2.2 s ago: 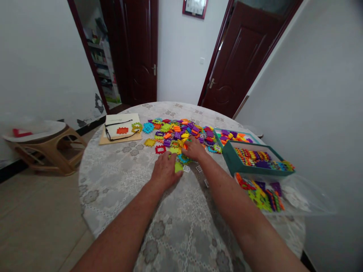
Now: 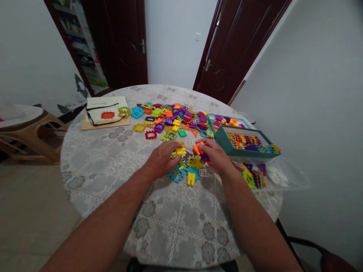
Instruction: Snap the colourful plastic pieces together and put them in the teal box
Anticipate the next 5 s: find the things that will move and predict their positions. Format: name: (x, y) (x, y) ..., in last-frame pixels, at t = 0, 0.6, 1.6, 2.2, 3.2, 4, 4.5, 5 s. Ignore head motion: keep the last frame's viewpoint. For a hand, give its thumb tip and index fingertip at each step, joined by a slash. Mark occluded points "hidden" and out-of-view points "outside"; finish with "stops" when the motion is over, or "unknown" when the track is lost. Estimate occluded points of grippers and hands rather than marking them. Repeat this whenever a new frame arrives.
handful of orange and purple blocks: (200, 151) hidden hidden (201, 176) hidden hidden hidden hidden
yellow ridged block: (191, 179) (186, 183) (182, 189) hidden hidden hidden hidden hidden
yellow ridged block: (181, 151) (179, 150) (181, 148) (196, 162) hidden hidden hidden hidden
stack of green and blue gear pieces: (176, 175) (176, 175) (176, 175) (176, 175) (176, 175) (184, 166) (180, 164) (180, 164)
blue square tile: (193, 173) (193, 173) (193, 173) (193, 173) (193, 173) (195, 160) (197, 154) (197, 153)
left hand: (180, 155)/(183, 150) (178, 154)/(179, 148) (181, 153)/(180, 147) (191, 165)/(192, 158) (182, 156)/(181, 149) (185, 176)/(186, 157) (167, 150)/(173, 147) (167, 163)/(171, 154)
right hand: (198, 145)/(197, 144) (191, 187)/(182, 180) (185, 194)/(180, 189) (203, 159)/(197, 157) unknown

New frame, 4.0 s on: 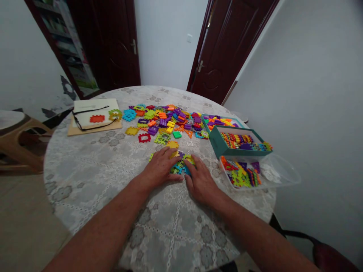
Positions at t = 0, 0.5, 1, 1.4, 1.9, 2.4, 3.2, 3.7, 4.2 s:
lime green square tile: hidden (159, 177) (159, 177) (160, 180) (162, 188) stops
blue square tile: (191, 162) (192, 155) stops
left hand: (181, 179)/(182, 159) (162, 153)/(167, 150) (162, 166)/(166, 157) (162, 166)/(162, 158) (157, 172)/(164, 164) (155, 168)/(161, 169) (168, 167)/(172, 162) (169, 165)/(172, 162) (171, 170)/(176, 167)
right hand: (186, 177)/(184, 161) (195, 161)/(191, 159) (180, 176)/(179, 173) (181, 176)/(178, 173) (180, 173)/(177, 168) (181, 169)/(179, 165) (184, 171)/(184, 171) (183, 171)/(183, 169) (183, 169)/(180, 162)

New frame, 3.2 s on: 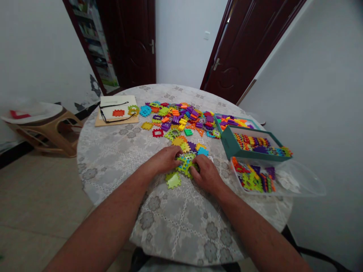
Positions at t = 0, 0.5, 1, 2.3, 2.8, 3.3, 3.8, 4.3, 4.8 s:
stack of green and blue gear pieces: (186, 163) (187, 161) (186, 160) (188, 161) (217, 149) (255, 143) (254, 147) stops
left hand: (178, 162)/(182, 157) (180, 159)/(182, 157) (181, 164)/(186, 162) (183, 165)/(187, 163) (191, 164)/(192, 157) (189, 158)/(189, 156) (187, 156)/(187, 155) (187, 159)/(188, 155) (179, 153)/(182, 150)
right hand: (193, 167)/(193, 167) (192, 166)/(192, 165) (193, 164)/(190, 158) (193, 168)/(190, 158) (218, 154)/(219, 141) (258, 145)/(260, 136) (262, 147)/(263, 142) (207, 170)/(209, 168) (212, 172)/(212, 171)

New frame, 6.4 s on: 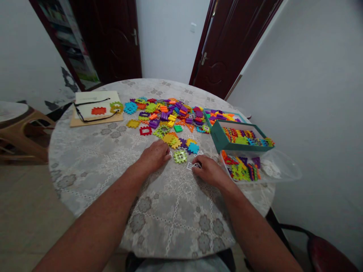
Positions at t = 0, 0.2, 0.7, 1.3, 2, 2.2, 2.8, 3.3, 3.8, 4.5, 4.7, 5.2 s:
blue square tile: (193, 148) (193, 148) (193, 148) (193, 148) (193, 148) (193, 148) (193, 148) (192, 148) (182, 152) (178, 159) stops
small white square frames: (194, 165) (194, 166) (192, 166) (190, 168) (192, 161) (232, 146) hidden hidden hidden hidden hidden hidden
small white square frame: (170, 154) (169, 154) (168, 154) (166, 154) (187, 160) (229, 145) hidden hidden hidden hidden hidden hidden
left hand: (168, 155)/(168, 155) (169, 156)/(168, 154) (168, 156)/(171, 153) (163, 156)/(164, 153) (185, 160)/(184, 161) (181, 153)/(179, 153) (172, 148)/(172, 146) (178, 163)/(178, 153) (175, 160)/(182, 149) (173, 161)/(177, 160) stops
right hand: (195, 168)/(192, 166) (192, 170)/(192, 166) (190, 169)/(190, 169) (189, 171)/(187, 171) (189, 163)/(190, 163) (228, 147)/(228, 149) (255, 153)/(252, 150) (192, 152)/(194, 144) (188, 154)/(183, 154) (183, 160)/(183, 155) (187, 160)/(183, 155) (188, 162)/(184, 156)

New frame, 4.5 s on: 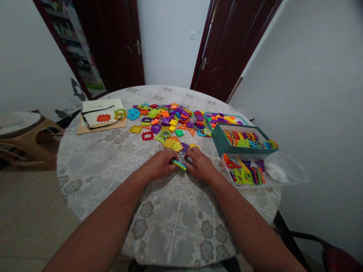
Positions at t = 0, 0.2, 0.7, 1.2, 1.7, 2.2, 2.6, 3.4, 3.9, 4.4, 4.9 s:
yellow square tile: (193, 147) (193, 147) (193, 147) (193, 147) (193, 147) (195, 149) (195, 148) (191, 161) (191, 164) (184, 159) (188, 156)
left hand: (174, 166)/(178, 164) (175, 165)/(178, 165) (175, 167)/(177, 166) (177, 165)/(180, 163) (177, 164)/(180, 162) (177, 165)/(181, 160) (177, 165)/(180, 161) (176, 165)/(179, 155) (175, 165)/(179, 162) (177, 167)/(182, 160) (178, 167)/(183, 156)
right hand: (185, 164)/(184, 159) (189, 164)/(185, 159) (190, 166)/(185, 160) (232, 154)/(228, 153) (200, 158)/(196, 151) (198, 152)/(197, 151) (200, 148)/(197, 149) (196, 159)/(197, 163) (195, 161)/(195, 164) (189, 159)/(189, 163) (194, 153)/(191, 157)

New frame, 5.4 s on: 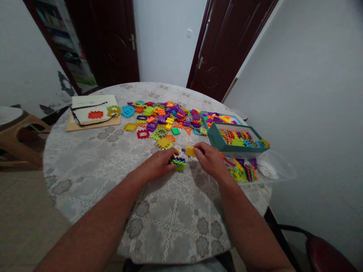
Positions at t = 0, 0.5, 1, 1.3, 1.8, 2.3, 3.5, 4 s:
lime green lattice tile: (179, 165) (176, 163) (187, 161) (230, 134) (239, 142) hidden hidden hidden
purple triangular piece: hidden (189, 152) (189, 152) (189, 152) (189, 152) (188, 152) (224, 152) hidden
left hand: (174, 165)/(180, 158) (174, 166)/(180, 160) (176, 168)/(181, 157) (176, 165)/(179, 158) (165, 151)/(167, 146) (167, 154)/(170, 149) (170, 162)/(168, 162) (167, 162)/(169, 156)
right hand: (196, 150)/(193, 151) (178, 165)/(177, 163) (190, 163)/(184, 157) (230, 135)/(231, 126) (240, 140)/(242, 136) (191, 156)/(189, 149) (223, 154)/(222, 149) (204, 161)/(201, 156)

